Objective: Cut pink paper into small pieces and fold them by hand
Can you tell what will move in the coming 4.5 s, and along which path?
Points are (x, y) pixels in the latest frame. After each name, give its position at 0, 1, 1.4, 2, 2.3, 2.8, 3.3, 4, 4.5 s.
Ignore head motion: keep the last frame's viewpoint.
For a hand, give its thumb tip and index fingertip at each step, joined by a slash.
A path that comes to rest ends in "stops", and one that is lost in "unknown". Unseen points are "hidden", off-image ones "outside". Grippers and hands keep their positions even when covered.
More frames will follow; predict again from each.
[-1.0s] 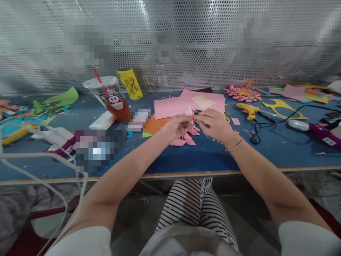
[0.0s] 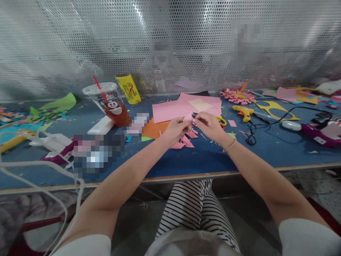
right hand: (195, 121)/(197, 125) (195, 122)/(198, 127) (193, 121)/(198, 125) (192, 119)/(196, 126) (192, 116)/(196, 124) (191, 119)/(194, 126) (197, 119)/(193, 114) (194, 124)/(191, 123) (193, 127)/(192, 127)

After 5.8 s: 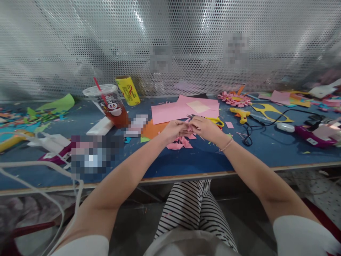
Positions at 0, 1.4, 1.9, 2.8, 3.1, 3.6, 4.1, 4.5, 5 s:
left hand: (190, 128)/(191, 128) (191, 124)/(188, 121) (190, 122)/(189, 121) (189, 121)/(187, 122) (189, 123)/(188, 124) (189, 123)/(186, 124) (186, 117)/(187, 120) (190, 121)/(189, 122) (191, 125)/(188, 125)
right hand: (192, 127)/(190, 129) (191, 123)/(191, 124) (190, 122)/(193, 123) (191, 122)/(194, 123) (193, 123)/(195, 123) (192, 124)/(194, 125) (191, 122)/(194, 123) (191, 123)/(193, 124) (190, 124)/(192, 126)

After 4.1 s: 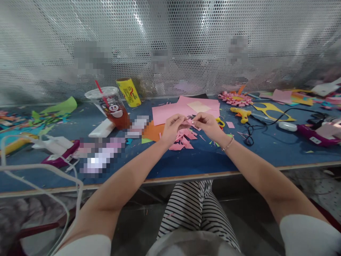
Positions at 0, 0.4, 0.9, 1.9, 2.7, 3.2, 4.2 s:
small folded pink paper piece: (189, 122) (189, 122) (190, 124) (189, 124) (188, 124) (185, 127) (178, 128)
left hand: (186, 118)/(187, 121) (190, 121)/(190, 123) (192, 125)/(189, 126) (192, 123)/(187, 126) (190, 122)/(186, 126) (183, 122)/(183, 122) (175, 129)/(177, 127)
right hand: (192, 123)/(195, 124) (191, 123)/(193, 124) (190, 125)/(193, 126) (192, 120)/(194, 127) (189, 124)/(192, 129) (190, 123)/(193, 128) (220, 106)/(221, 89)

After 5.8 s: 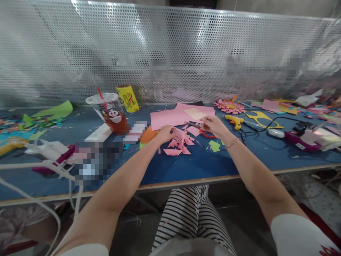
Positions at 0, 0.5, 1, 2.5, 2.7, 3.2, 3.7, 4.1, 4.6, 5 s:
small pink paper square: (194, 131) (194, 131) (194, 131) (186, 128) (187, 127) (186, 126) (187, 127) stops
left hand: (176, 136)/(175, 131) (173, 134)/(173, 128) (175, 133)/(172, 131) (185, 130)/(177, 133) (184, 127)/(175, 133) (181, 126)/(179, 129) (183, 130)/(176, 131) (183, 132)/(184, 129) (187, 130)/(183, 128) (186, 133)/(182, 129)

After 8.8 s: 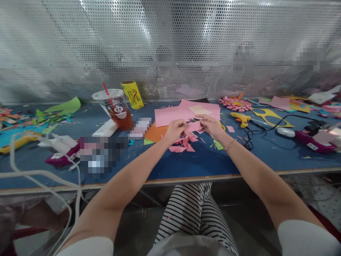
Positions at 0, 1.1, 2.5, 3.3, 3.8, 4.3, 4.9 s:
left hand: (190, 124)/(186, 129) (192, 125)/(187, 127) (195, 130)/(191, 135) (194, 128)/(189, 136) (190, 123)/(187, 131) (196, 132)/(196, 126) (190, 126)/(183, 130)
right hand: (199, 122)/(196, 117) (195, 122)/(195, 128) (195, 125)/(194, 127) (195, 126)/(191, 126) (194, 125)/(195, 127) (193, 126)/(195, 129) (195, 124)/(197, 125)

